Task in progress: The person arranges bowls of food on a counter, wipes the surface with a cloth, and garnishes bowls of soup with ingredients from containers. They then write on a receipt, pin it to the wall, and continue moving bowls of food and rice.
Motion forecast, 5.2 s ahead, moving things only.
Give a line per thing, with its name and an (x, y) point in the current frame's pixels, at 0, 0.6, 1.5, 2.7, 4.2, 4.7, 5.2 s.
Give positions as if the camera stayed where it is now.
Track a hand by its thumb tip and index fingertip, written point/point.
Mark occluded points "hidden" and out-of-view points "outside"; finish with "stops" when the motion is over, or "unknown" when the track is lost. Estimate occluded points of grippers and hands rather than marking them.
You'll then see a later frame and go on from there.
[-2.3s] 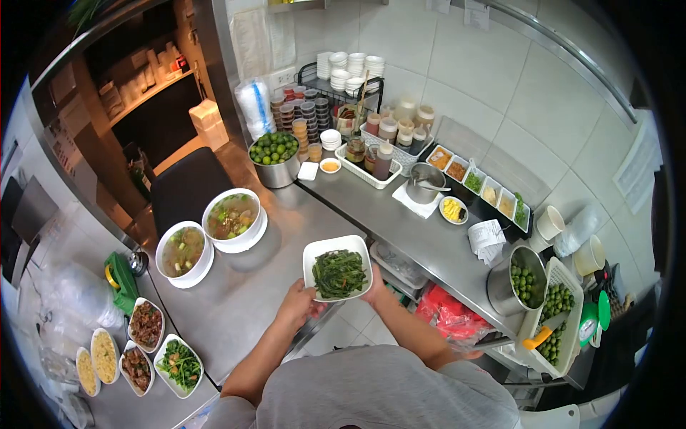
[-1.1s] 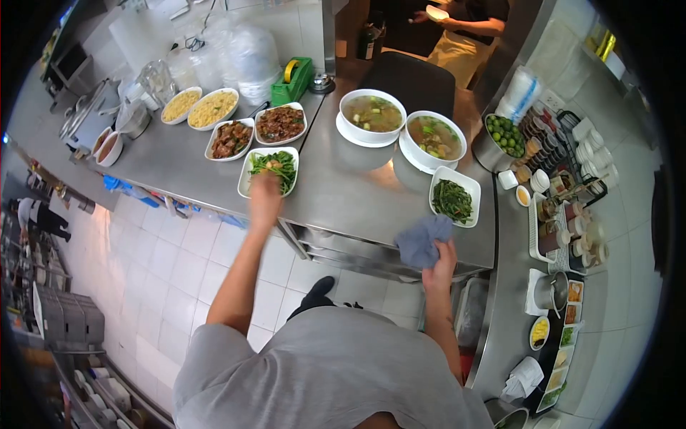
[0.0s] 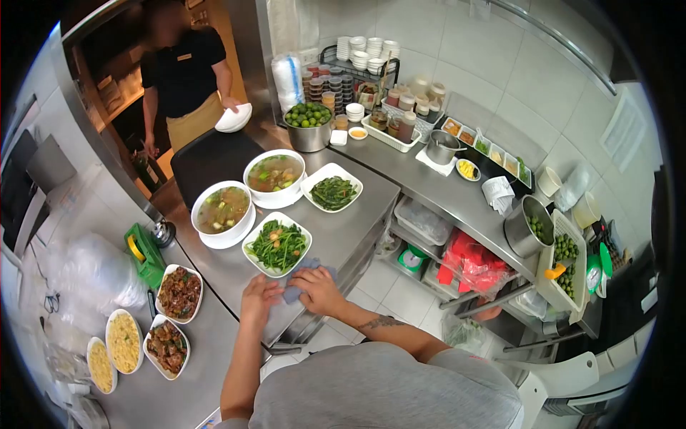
white square bowl of dark sliced meat: (179, 293) (180, 293) (203, 261) stops
white square bowl of braised meat chunks: (167, 346) (167, 346) (167, 346) (234, 314) (233, 300) stops
larger round bowl of fried rice: (124, 341) (124, 341) (124, 341) (124, 341) (185, 343) (180, 327) (178, 328)
smaller round bowl of fried rice: (101, 365) (101, 365) (101, 365) (101, 365) (101, 365) (101, 365) (113, 375)
blue-grey cloth: (303, 279) (290, 282) (274, 306) (293, 297) (222, 392) (218, 377) (232, 373)
left hand: (263, 280)/(268, 277) (188, 314)/(181, 309) (165, 376)/(167, 371) (227, 344)/(225, 335) (178, 379)/(182, 371) (110, 383)/(114, 377) (125, 395)/(126, 386)
right hand: (306, 295)/(292, 284) (297, 286)/(288, 274) (281, 310)/(268, 297) (289, 289)/(295, 265) (203, 371)/(207, 345) (200, 355)/(213, 331) (223, 354)/(230, 336)

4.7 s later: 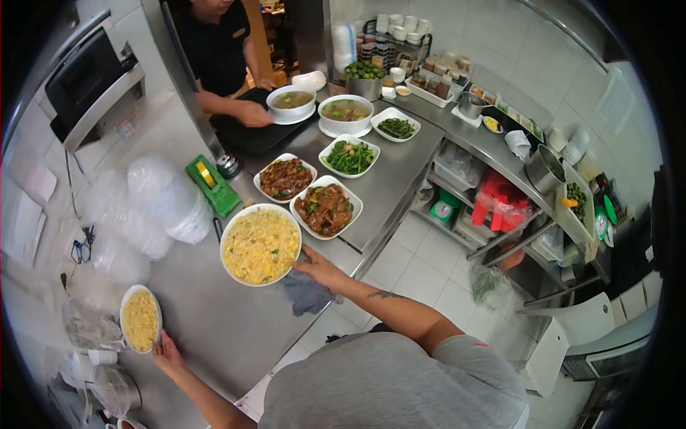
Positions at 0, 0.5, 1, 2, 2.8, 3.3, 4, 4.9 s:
white square bowl of dark green vegetables: (396, 127) (396, 127) (396, 127) (396, 127) (396, 128) (371, 119) (363, 118) (363, 118)
smaller round bowl of fried rice: (140, 319) (155, 328) (208, 331) (219, 315) (219, 315) (219, 315) (219, 315) hidden
blue-grey cloth: (308, 292) (323, 284) (335, 265) (434, 251) (450, 110) (420, 120) (498, 145) (495, 131)
left hand: (151, 338)/(155, 332) (172, 348)/(172, 339) (228, 355)/(229, 344) (430, 236)/(423, 235) (400, 140)/(400, 142) (379, 128)/(378, 129) (488, 131)/(487, 128) (474, 33)/(474, 37)
right hand: (294, 263)/(300, 244) (320, 259)/(321, 244) (334, 240)/(325, 243) (452, 236)/(446, 239) (455, 109)/(453, 104) (413, 130)/(402, 124) (490, 145)/(489, 135) (477, 6)/outside

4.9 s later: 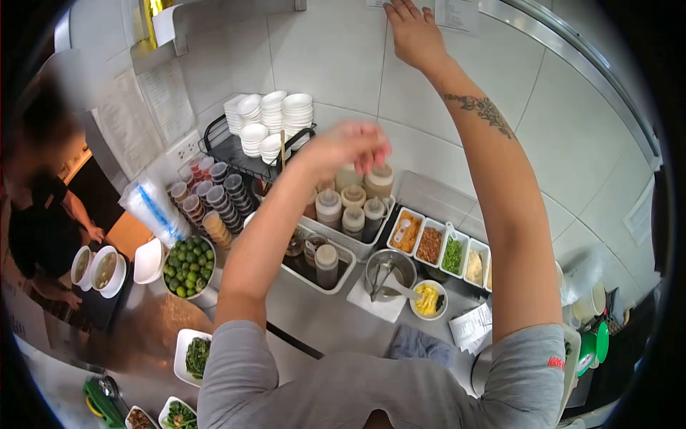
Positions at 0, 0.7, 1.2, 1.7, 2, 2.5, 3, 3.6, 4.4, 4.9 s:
left hand: (385, 140)/(387, 153) (379, 55)/(374, 63) (372, 49)/(370, 57) (383, 51)/(379, 59) (356, 40)/(356, 48) (379, 46)/(377, 52) (380, 42)/(376, 49) (365, 32)/(362, 39) unknown
right hand: (404, 34)/(390, 11) (405, 86)/(392, 60) (405, 83)/(393, 61) (406, 85)/(393, 60) (405, 82)/(392, 57) stops

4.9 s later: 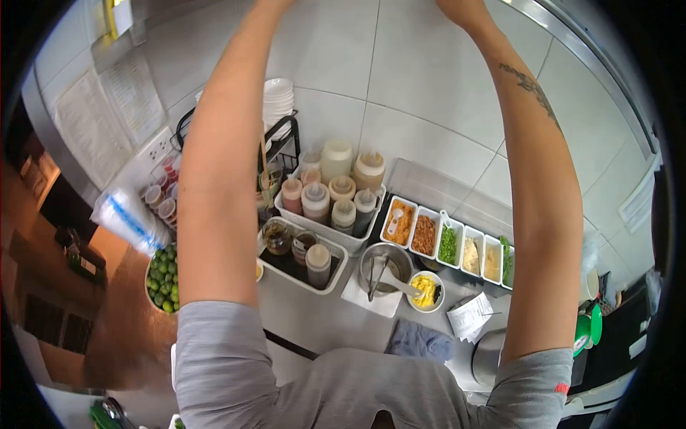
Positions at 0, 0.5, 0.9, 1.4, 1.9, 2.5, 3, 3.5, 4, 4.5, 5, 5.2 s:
white square bowl of dark green vegetables: (174, 367) (174, 367) (174, 367) (174, 367) (174, 367) (174, 367) (176, 390) (172, 393) stops
white square bowl of bright leafy greens: (185, 425) (185, 425) (185, 425) outside (145, 380) (136, 364) stops
white square bowl of dark sliced meat: hidden outside outside outside outside (120, 400) (119, 389) stops
white square bowl of braised meat chunks: hidden outside outside outside outside (153, 426) stops
blue-grey cloth: (421, 342) (421, 342) (421, 342) (421, 342) (421, 342) (421, 342) (421, 342) (421, 342) (253, 428) outside outside outside

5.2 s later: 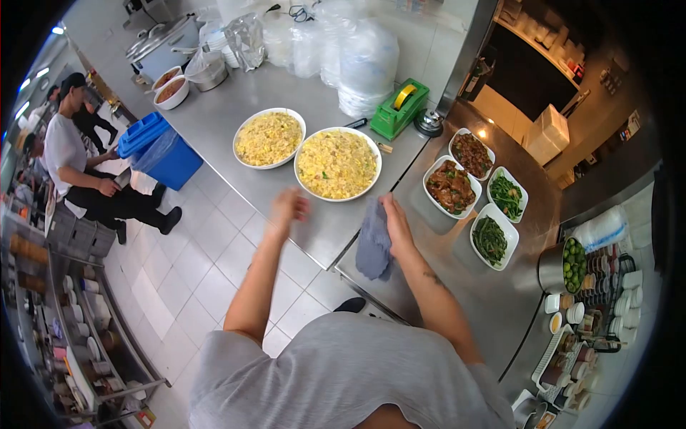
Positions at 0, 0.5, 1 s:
larger round bowl of fried rice: (338, 164) (350, 189) (439, 286)
smaller round bowl of fried rice: (269, 138) (275, 145) (368, 221)
blue-grey cloth: (374, 241) (377, 250) (436, 348)
left hand: (300, 187)/(305, 193) (259, 169)/(267, 168) (333, 239)/(337, 230)
right hand: (385, 199)/(378, 199) (382, 213)/(381, 206) (458, 319)/(458, 305)

